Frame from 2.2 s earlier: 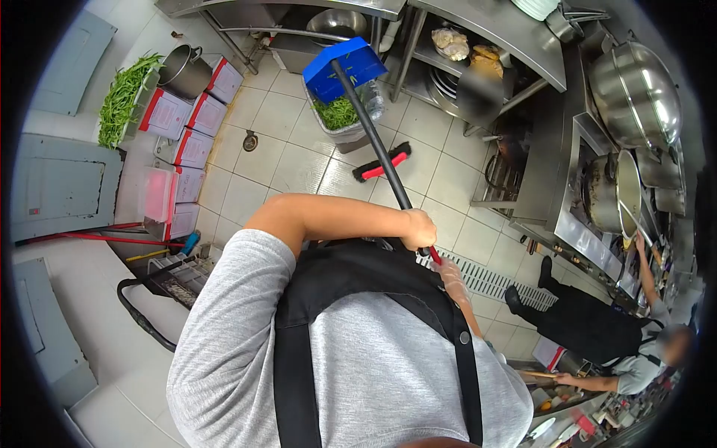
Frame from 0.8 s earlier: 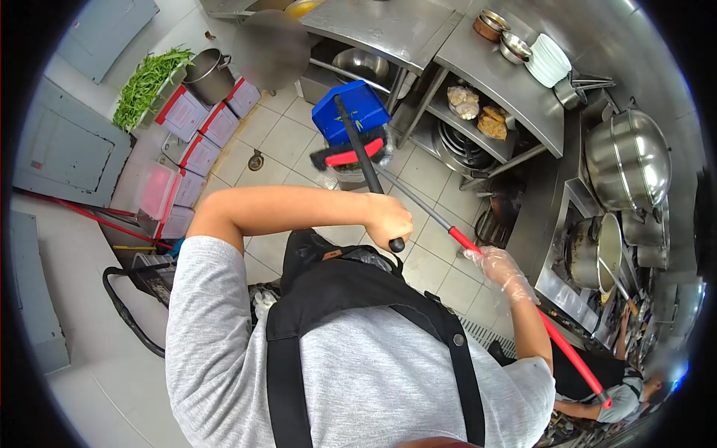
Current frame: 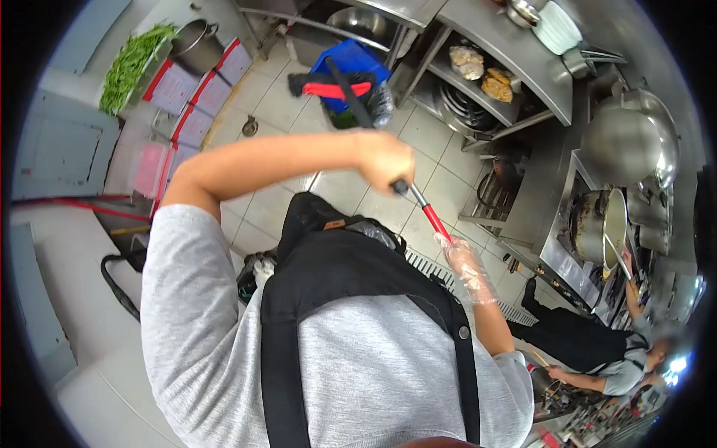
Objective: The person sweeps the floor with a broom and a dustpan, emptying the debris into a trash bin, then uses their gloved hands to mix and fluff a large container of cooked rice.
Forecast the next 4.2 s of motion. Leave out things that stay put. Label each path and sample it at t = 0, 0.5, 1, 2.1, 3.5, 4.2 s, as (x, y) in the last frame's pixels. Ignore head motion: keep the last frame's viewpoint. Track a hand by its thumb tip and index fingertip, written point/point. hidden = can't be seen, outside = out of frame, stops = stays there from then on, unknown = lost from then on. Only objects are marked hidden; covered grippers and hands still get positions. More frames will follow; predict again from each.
blue long-handled dustpan: (350, 69) (268, 129) (200, 198) (353, 248) (354, 281) (364, 287)
red broom with black bristles: (417, 195) (359, 170) (311, 151) (313, 186) (420, 209) (434, 188)

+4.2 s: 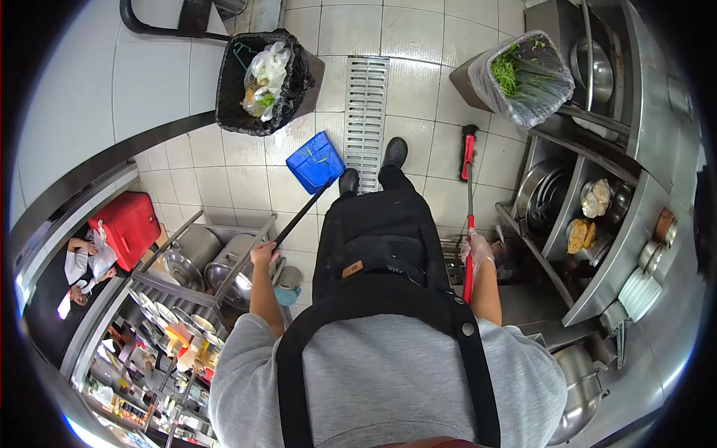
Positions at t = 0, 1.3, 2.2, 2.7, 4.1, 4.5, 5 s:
blue long-handled dustpan: (316, 164) (311, 165) (311, 165) (311, 165) (297, 176) (315, 177) (317, 175)
red broom with black bristles: (469, 204) (468, 198) (390, 187) (396, 166) (487, 184) (479, 173) (431, 215)
clear-lined trash bin with green scraps: (516, 80) (524, 79) (346, 109) (335, 115) stops
left hand: (275, 243)/(272, 243) (487, 71)/(482, 75) (308, 153)/(307, 154) (294, 207)/(281, 206) (261, 261)/(255, 253) (263, 257)/(257, 246) (245, 253)/(244, 243)
right hand: (470, 227)/(469, 239) (460, 231)/(454, 240) (390, 206)/(391, 220) (399, 192)/(400, 206) (487, 201)/(482, 218) (472, 190)/(466, 206) (422, 234)/(420, 239)

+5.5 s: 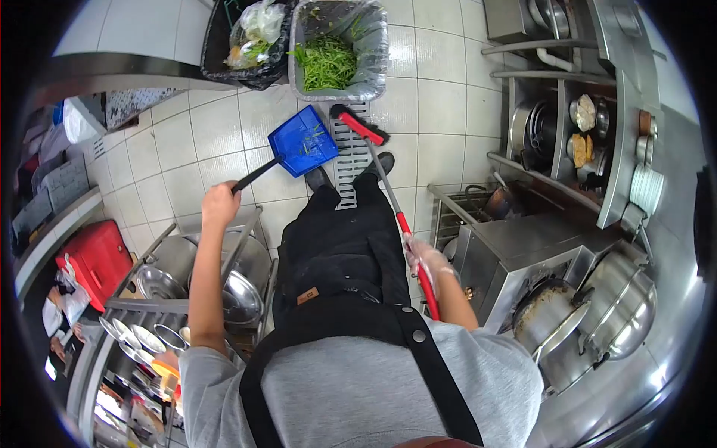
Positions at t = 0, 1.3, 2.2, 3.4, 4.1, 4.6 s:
blue long-handled dustpan: (303, 142) (212, 193) (142, 269) (353, 78) (341, 119) (79, 252)
red broom with black bristles: (392, 199) (312, 215) (356, 213) (427, 182) (418, 196) (388, 238)
left hand: (238, 193)/(236, 184) (213, 198)/(215, 197) (94, 236)/(97, 236) (462, 294)/(468, 295) (562, 270)/(568, 279) unknown
right hand: (406, 231)/(406, 246) (353, 233)/(361, 230) (408, 243)/(410, 242) (430, 243)/(424, 241) (423, 234)/(418, 236) (419, 215)/(425, 221)

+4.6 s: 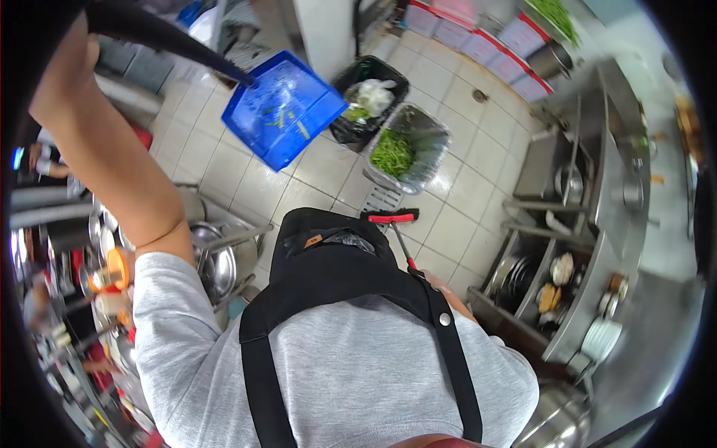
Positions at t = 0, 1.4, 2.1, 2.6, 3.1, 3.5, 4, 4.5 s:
blue long-handled dustpan: (282, 110) (83, 60) (104, 15) outside hidden outside outside outside
red broom with black bristles: (402, 244) (156, 53) outside stops
right hand: (408, 273)/(410, 279) (171, 46)/(174, 45) outside outside outside outside outside outside

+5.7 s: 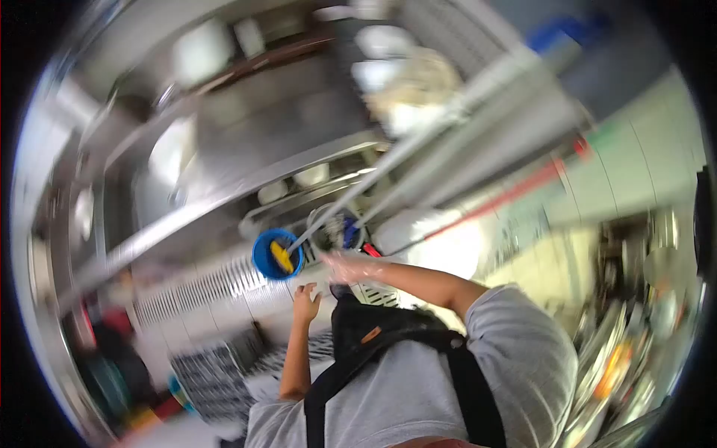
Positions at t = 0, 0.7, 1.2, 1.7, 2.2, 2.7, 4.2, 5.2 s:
left hand: (320, 295)/(314, 284) (564, 348)/(564, 345) (576, 392)/(576, 392) outside outside outside outside outside
right hand: (329, 274)/(322, 248) (586, 411)/(597, 385) (568, 436)/(575, 418) outside outside outside outside outside

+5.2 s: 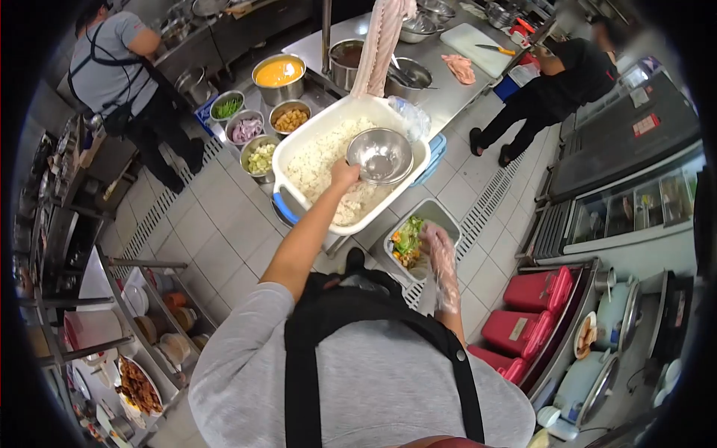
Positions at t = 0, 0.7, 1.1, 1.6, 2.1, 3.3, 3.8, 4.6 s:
stainless steel bowl: (379, 156) (314, 126) (304, 123) (301, 121) (301, 122) (295, 118) stops
cooked white rice: (325, 166) (325, 166) (349, 177) (343, 177) (343, 171) (349, 168) (343, 186) (332, 184)
left hand: (358, 163)/(356, 167) (284, 142)/(286, 137) (280, 142)/(281, 136) (278, 143)/(279, 137) stops
right hand: (431, 233)/(425, 229) (387, 145)/(390, 153) (381, 146)/(385, 148) (350, 156)/(346, 161) (351, 133)/(363, 133) (305, 174)/(322, 156) (370, 150)/(375, 151) (345, 195)/(344, 181)

